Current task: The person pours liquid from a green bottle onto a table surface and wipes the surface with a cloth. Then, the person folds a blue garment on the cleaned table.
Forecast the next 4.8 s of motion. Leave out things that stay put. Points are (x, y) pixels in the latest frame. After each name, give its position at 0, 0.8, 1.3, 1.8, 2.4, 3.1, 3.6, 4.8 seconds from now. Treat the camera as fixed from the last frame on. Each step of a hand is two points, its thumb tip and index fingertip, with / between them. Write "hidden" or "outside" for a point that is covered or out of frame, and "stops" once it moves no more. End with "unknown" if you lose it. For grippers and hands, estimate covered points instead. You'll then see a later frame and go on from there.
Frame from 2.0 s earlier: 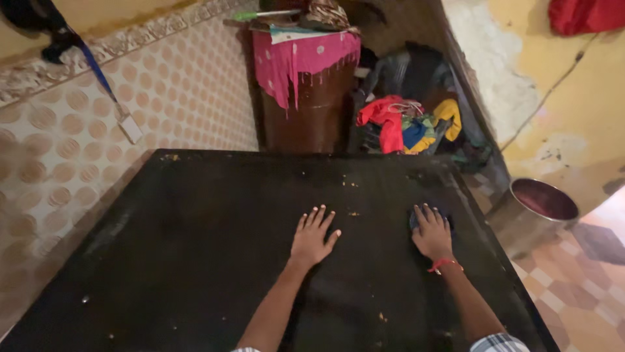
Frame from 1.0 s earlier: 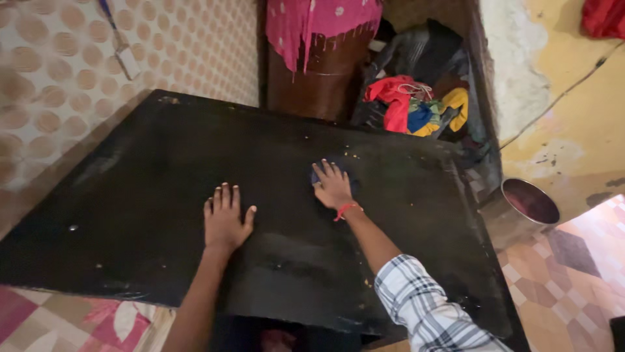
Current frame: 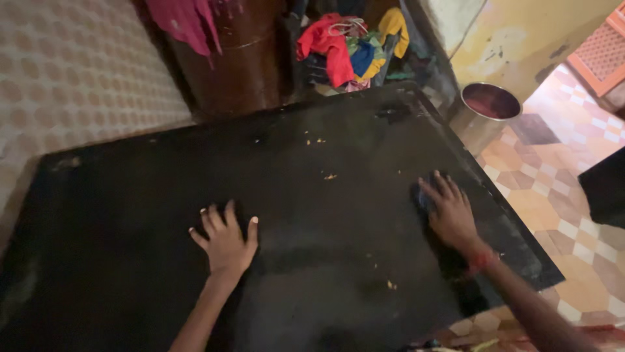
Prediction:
navy blue cloth with white stripes: (433, 200) (443, 138) (500, 206) (385, 101) (443, 248) (240, 257) (384, 185) (307, 308)
left hand: (251, 220)/(221, 205) (262, 195)/(235, 179) (359, 174)/(347, 151) (358, 170)/(345, 148) (239, 210)/(237, 193) (182, 247)/(170, 227) (178, 253)/(166, 233) (69, 336)/(111, 271)
right hand: (432, 210)/(420, 181) (446, 152)/(440, 125) (507, 232)/(485, 189) (377, 107)/(374, 92) (456, 266)/(432, 233) (243, 277)/(214, 258) (383, 192)/(375, 168) outside/(280, 308)

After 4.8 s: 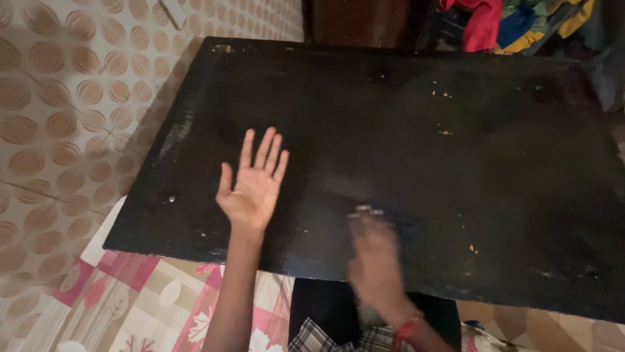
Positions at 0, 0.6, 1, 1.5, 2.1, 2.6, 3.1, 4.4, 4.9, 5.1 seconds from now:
navy blue cloth with white stripes: (381, 227) (290, 194) (272, 186) (214, 178) (364, 178) (311, 178) (324, 161) (423, 157) (447, 4) (422, 65)
left hand: (219, 158)/(251, 127) (310, 189)/(278, 172) (285, 191)/(273, 168) (250, 165)/(230, 149) (360, 173)/(361, 154) (275, 169)/(265, 160) (228, 89)/(224, 88) (277, 104)/(283, 93) outside (264, 44)/(270, 37)
right hand: (358, 258)/(358, 217) (362, 220)/(353, 187) (447, 233)/(433, 225) (448, 247)/(441, 244) (457, 254)/(448, 251) (410, 203)/(404, 193) (445, 153)/(444, 144) (579, 164)/(578, 161) outside (622, 97)/(609, 85)

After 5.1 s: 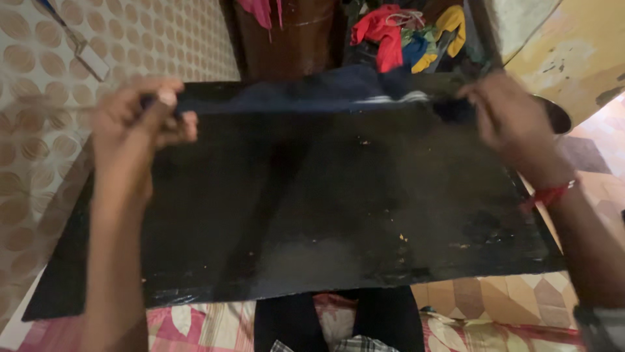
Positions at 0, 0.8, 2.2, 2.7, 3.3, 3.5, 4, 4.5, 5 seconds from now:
navy blue cloth with white stripes: (322, 95) (331, 200) (337, 198) (339, 191) (334, 221) (333, 225) (340, 224) (352, 218) (352, 196)
left hand: (171, 93)/(178, 85) (218, 212)/(229, 209) (194, 140)/(197, 134) (237, 155)/(234, 149) (232, 253)/(229, 248) (236, 258)/(230, 236) (333, 218)/(329, 205) (354, 200)/(359, 198) (342, 164)/(346, 162)
right hand: (478, 101)/(467, 94) (448, 209)/(443, 196) (511, 143)/(514, 135) (452, 148)/(456, 144) (463, 221)/(460, 211) (436, 213)/(440, 206) (341, 248)/(343, 226) (369, 251)/(376, 242) (375, 188)/(396, 158)

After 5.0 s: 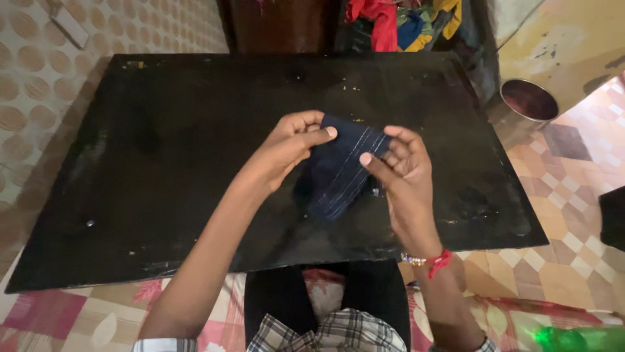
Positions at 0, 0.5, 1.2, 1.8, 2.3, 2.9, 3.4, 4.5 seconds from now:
navy blue cloth with white stripes: (342, 166) (337, 116) (329, 213) (345, 166) (335, 178) (328, 179) (323, 174) (439, 171)
left hand: (333, 133)/(337, 133) (327, 75)/(327, 77) (319, 275)/(311, 270) (326, 92)/(329, 95) (315, 181)/(314, 178) (323, 174)/(304, 166) (262, 167)/(258, 157) (188, 173)/(169, 152)
right hand: (365, 157)/(387, 128) (356, 105)/(371, 71) (351, 276)/(348, 263) (382, 105)/(382, 90) (361, 177)/(356, 168) (332, 175)/(340, 149) (295, 176)/(318, 150) (429, 165)/(438, 147)

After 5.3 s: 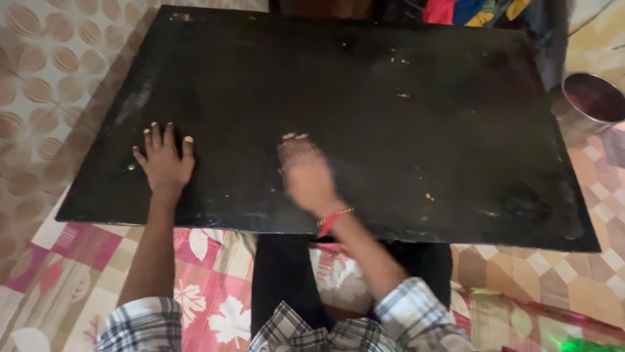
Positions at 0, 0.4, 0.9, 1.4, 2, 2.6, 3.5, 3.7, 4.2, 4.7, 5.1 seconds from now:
navy blue cloth with white stripes: (301, 164) (496, 150) (302, 205) (138, 177) (336, 124) (231, 197) (436, 149) (355, 189) (513, 151) (514, 170) (495, 182)
left hand: (187, 139)/(167, 123) (188, 137)/(167, 122) (131, 152)/(116, 140) (48, 206)/(77, 219) (48, 203)/(61, 215) (62, 188)/(69, 200) (171, 147)/(168, 137) (273, 118)/(271, 118) (333, 135)/(326, 111) stops
right hand: (288, 170)/(287, 144) (481, 148)/(496, 130) (273, 227)/(259, 196) (87, 195)/(76, 164) (309, 112)/(319, 93) (194, 218)/(182, 186) (424, 147)/(433, 128) (335, 197)/(337, 168) (498, 148)/(511, 132) (499, 166)/(516, 148) (481, 179)/(488, 161)

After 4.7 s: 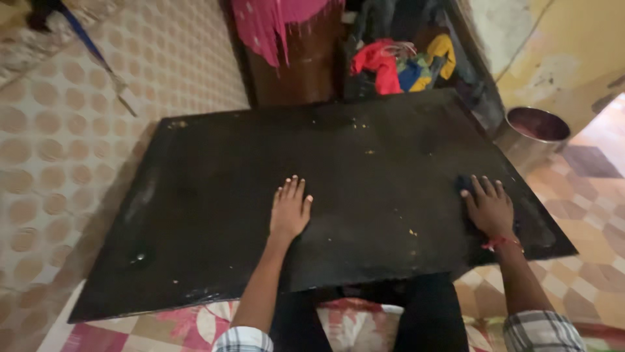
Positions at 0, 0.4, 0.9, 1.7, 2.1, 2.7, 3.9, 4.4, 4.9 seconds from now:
navy blue cloth with white stripes: (477, 196) (458, 209) (352, 231) (323, 239) (254, 228) (364, 170) (216, 227) (217, 189) (315, 230)
left hand: (309, 196)/(298, 179) (308, 194)/(300, 177) (267, 192)/(252, 172) (211, 215)/(182, 208) (206, 220)/(186, 213) (202, 221)/(181, 214) (161, 242)/(130, 246) (163, 238)/(125, 248) (148, 258)/(123, 248)
right hand: (462, 195)/(472, 176) (445, 209)/(446, 192) (340, 244)/(330, 224) (302, 251)/(294, 231) (233, 246)/(222, 231) (351, 171)/(349, 154) (194, 244)/(179, 231) (204, 198)/(194, 184) (306, 237)/(292, 218)

